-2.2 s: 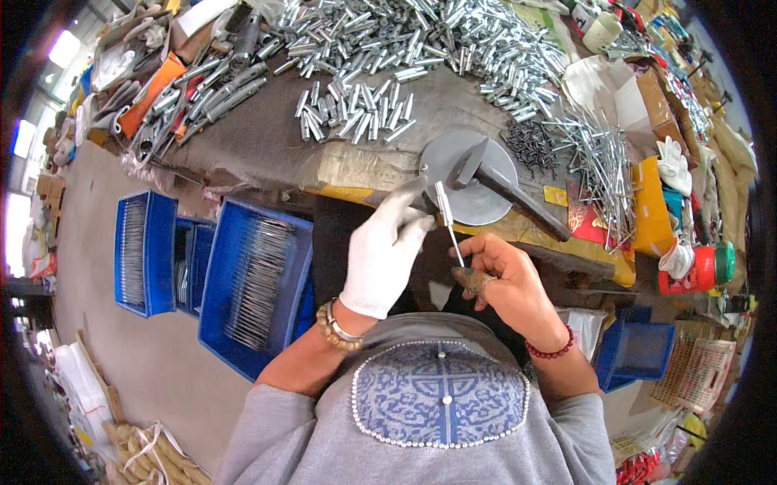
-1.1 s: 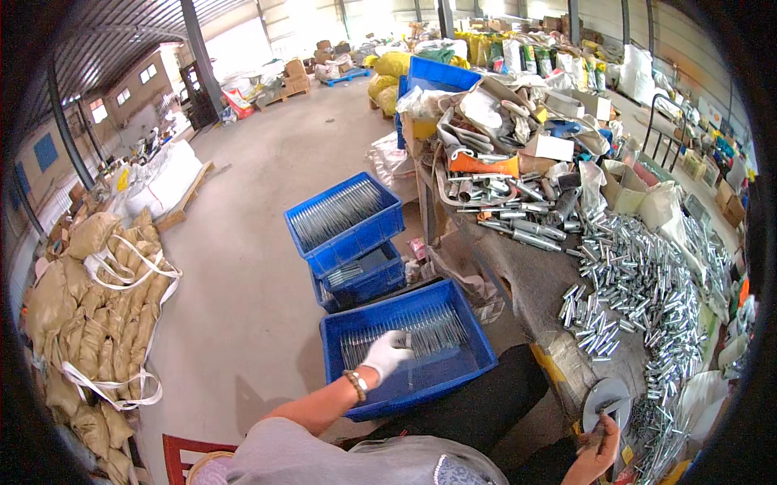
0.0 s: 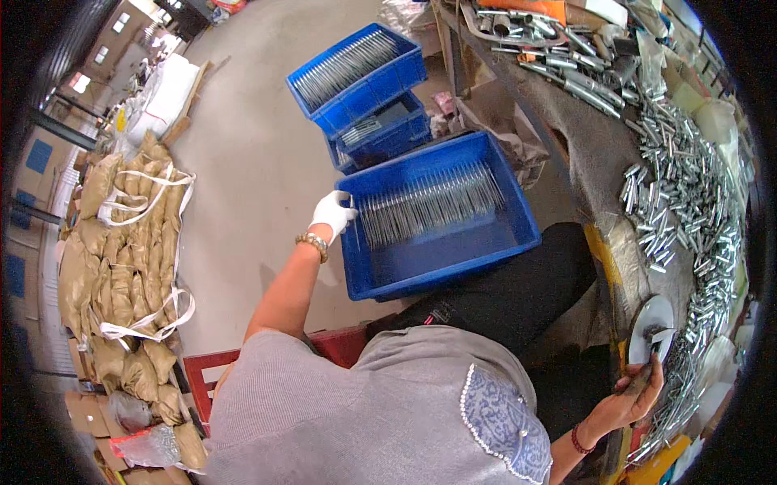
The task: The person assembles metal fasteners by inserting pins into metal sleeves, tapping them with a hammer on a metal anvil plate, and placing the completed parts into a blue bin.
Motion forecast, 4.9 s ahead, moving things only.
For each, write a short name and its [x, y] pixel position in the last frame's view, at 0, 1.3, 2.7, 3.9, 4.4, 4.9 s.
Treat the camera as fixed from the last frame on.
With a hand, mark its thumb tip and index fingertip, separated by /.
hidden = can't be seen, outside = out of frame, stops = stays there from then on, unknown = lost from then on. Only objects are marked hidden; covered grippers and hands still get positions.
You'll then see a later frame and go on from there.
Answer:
long thin metal pin: hidden hidden [654, 413] [630, 352] [622, 354] [625, 362]
left hand: [354, 213]/[348, 198] [473, 165]/[470, 158] [626, 319]/[636, 319] [613, 329]/[622, 323] stops
right hand: [647, 373]/[655, 355] [628, 374]/[636, 358] [648, 416]/[661, 414] [627, 375]/[633, 366] [635, 385]/[645, 376] [651, 398]/[658, 389]

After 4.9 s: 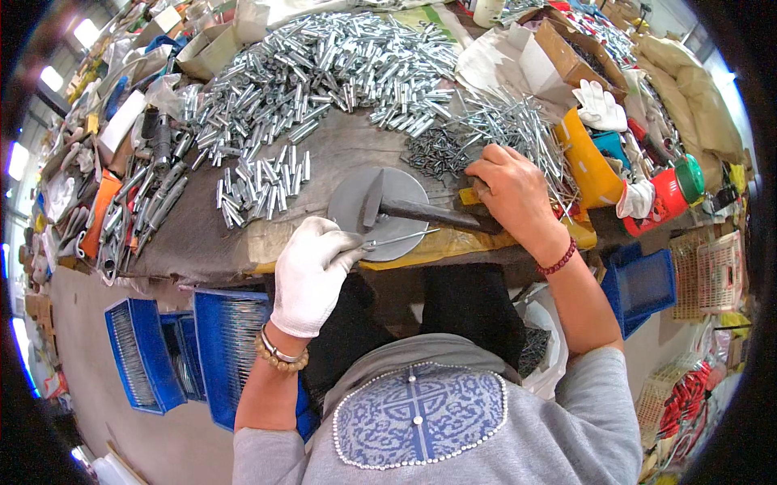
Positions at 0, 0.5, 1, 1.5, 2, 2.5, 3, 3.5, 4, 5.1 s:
hammer with dark handle: [419, 212] [419, 212] [419, 212] [407, 203] [420, 223] [451, 324] [433, 239] [402, 225] [413, 200] [420, 186]
long thin metal pin: [407, 236] [386, 239] [396, 237] [406, 234] [405, 235] [411, 233] [392, 237] [385, 238] [402, 234] [376, 283]
left hand: [355, 255]/[353, 243] [360, 253]/[357, 240] [359, 252]/[356, 240] [363, 251]/[359, 240] [362, 251]/[355, 241] [364, 250]/[358, 238] [362, 251]/[357, 240] [365, 252]/[358, 240] [362, 252]/[355, 242] [368, 275]/[340, 241]
right hand: [483, 183]/[474, 173] [414, 234]/[392, 225] [395, 243]/[383, 234] [439, 221]/[416, 188] [461, 242]/[433, 207] [463, 268]/[437, 243] [455, 264]/[426, 227] [445, 244]/[401, 221] [444, 226]/[407, 192] [393, 310]/[383, 298]

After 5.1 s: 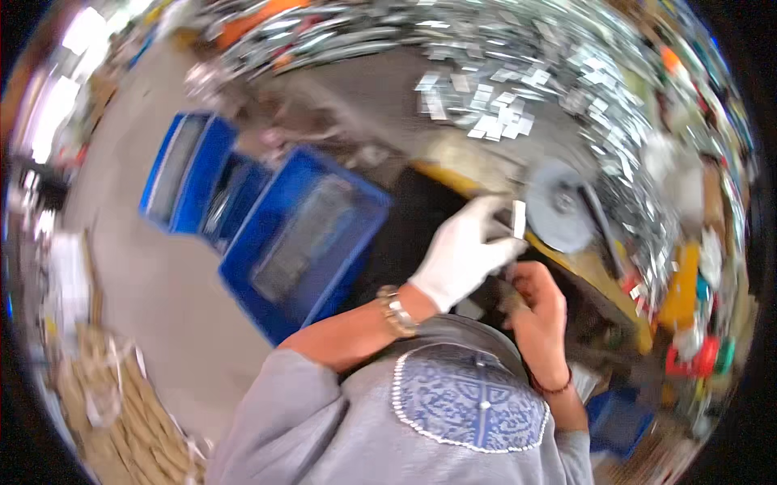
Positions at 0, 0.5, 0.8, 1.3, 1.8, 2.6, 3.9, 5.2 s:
silver metal sleeve: [518, 219] [279, 245] hidden hidden hidden hidden hidden hidden
long thin metal pin: [512, 257] [293, 268] hidden hidden hidden hidden hidden hidden
silver metal sleeve: hidden hidden hidden hidden hidden [459, 87] [532, 210] [533, 218]
long thin metal pin: hidden hidden hidden hidden hidden [641, 277] [554, 219] [563, 234]
left hand: [519, 247]/[507, 203] [284, 251]/[271, 240] [259, 265]/[255, 264] [237, 276]/[235, 278] [367, 103]/[357, 87] [454, 103]/[459, 70] [523, 211]/[527, 198] [521, 220]/[526, 211]
right hand: [505, 289]/[505, 274] [576, 235]/[576, 210] [579, 241]/[581, 215] [554, 255]/[556, 229] [551, 269]/[549, 248] [636, 301]/[639, 286] [571, 245]/[572, 238] [622, 248]/[620, 228]

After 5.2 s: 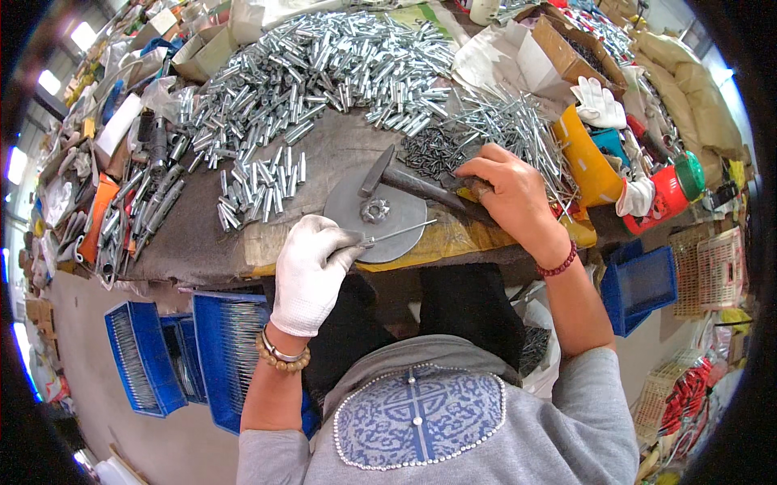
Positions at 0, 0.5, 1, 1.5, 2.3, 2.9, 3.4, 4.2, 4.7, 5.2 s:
long thin metal pin: [404, 230] [407, 229] hidden hidden hidden hidden hidden hidden [392, 231] [391, 221]
left hand: [355, 253]/[353, 242] [359, 251]/[353, 242] [361, 253]/[355, 241] [364, 252]/[356, 241] [353, 245]/[350, 234] [357, 247]/[352, 236] [361, 245]/[355, 236] [356, 243]/[350, 231] [360, 248]/[355, 236] [359, 241]/[355, 225]
right hand: [484, 185]/[467, 171] [477, 170]/[456, 165] [406, 234]/[383, 225] [395, 237]/[383, 226] [385, 241]/[374, 227] [392, 236]/[377, 227] [403, 228]/[381, 222] [389, 241]/[378, 236] [403, 221]/[386, 213] [423, 216]/[403, 206]

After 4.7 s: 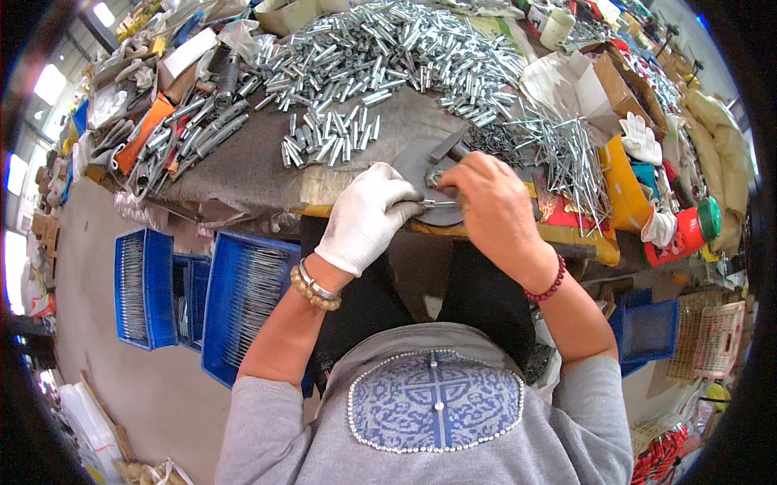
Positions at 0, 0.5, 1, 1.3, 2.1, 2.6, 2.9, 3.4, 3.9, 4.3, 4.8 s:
hammer with dark handle: [461, 150] [461, 150] [461, 150] [461, 150] [469, 156] [472, 194] [478, 179] [483, 176] [486, 176] [474, 169] [466, 202]
long thin metal pin: [446, 204] [449, 192] hidden hidden [461, 207] [453, 206] [456, 202] [460, 204] [452, 214] [455, 209] [446, 210]
right hand: [461, 193]/[448, 182] [478, 194]/[464, 181] [460, 196]/[442, 186] [460, 201]/[441, 189] [498, 187]/[484, 154] [505, 233]/[471, 189] [500, 224]/[471, 184] [503, 198]/[477, 158] [486, 221]/[482, 214] [500, 197]/[485, 165] [501, 232]/[472, 194]

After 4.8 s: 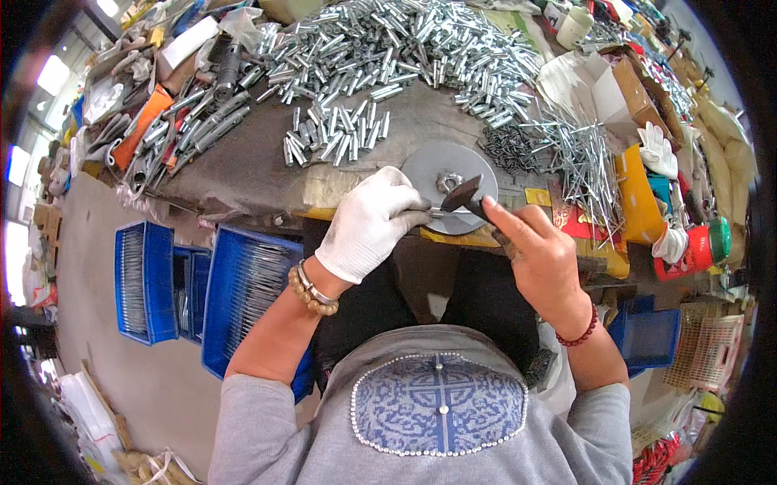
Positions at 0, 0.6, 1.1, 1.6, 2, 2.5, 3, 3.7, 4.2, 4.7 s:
hammer with dark handle: [478, 207] [503, 187] stops
silver metal sleeve: [433, 213] [433, 213] [415, 222] [258, 307] hidden hidden hidden hidden hidden hidden
long thin metal pin: [456, 213] [452, 244] [424, 262] [282, 328] hidden hidden hidden hidden hidden hidden
silver metal sleeve: hidden hidden hidden hidden hidden hidden [315, 163] [300, 151] [425, 207] [432, 203]
long thin metal pin: hidden hidden hidden hidden hidden hidden hidden [588, 217] [588, 217] [542, 200]
left hand: [419, 220]/[418, 210] [411, 212]/[416, 191] [420, 250]/[399, 209] [265, 314]/[251, 307] [235, 342]/[235, 343] [206, 319]/[203, 323] [323, 172]/[311, 153] [318, 163]/[303, 136] [409, 220]/[415, 188] [426, 210]/[421, 199]
right hand: [514, 240]/[486, 200] [469, 271]/[463, 249] [435, 298]/[424, 277] [437, 275]/[428, 259] [433, 281]/[425, 268] [449, 277]/[439, 265] [448, 297]/[431, 279] [588, 239]/[599, 219] [583, 239]/[599, 203] [552, 234]/[549, 196]

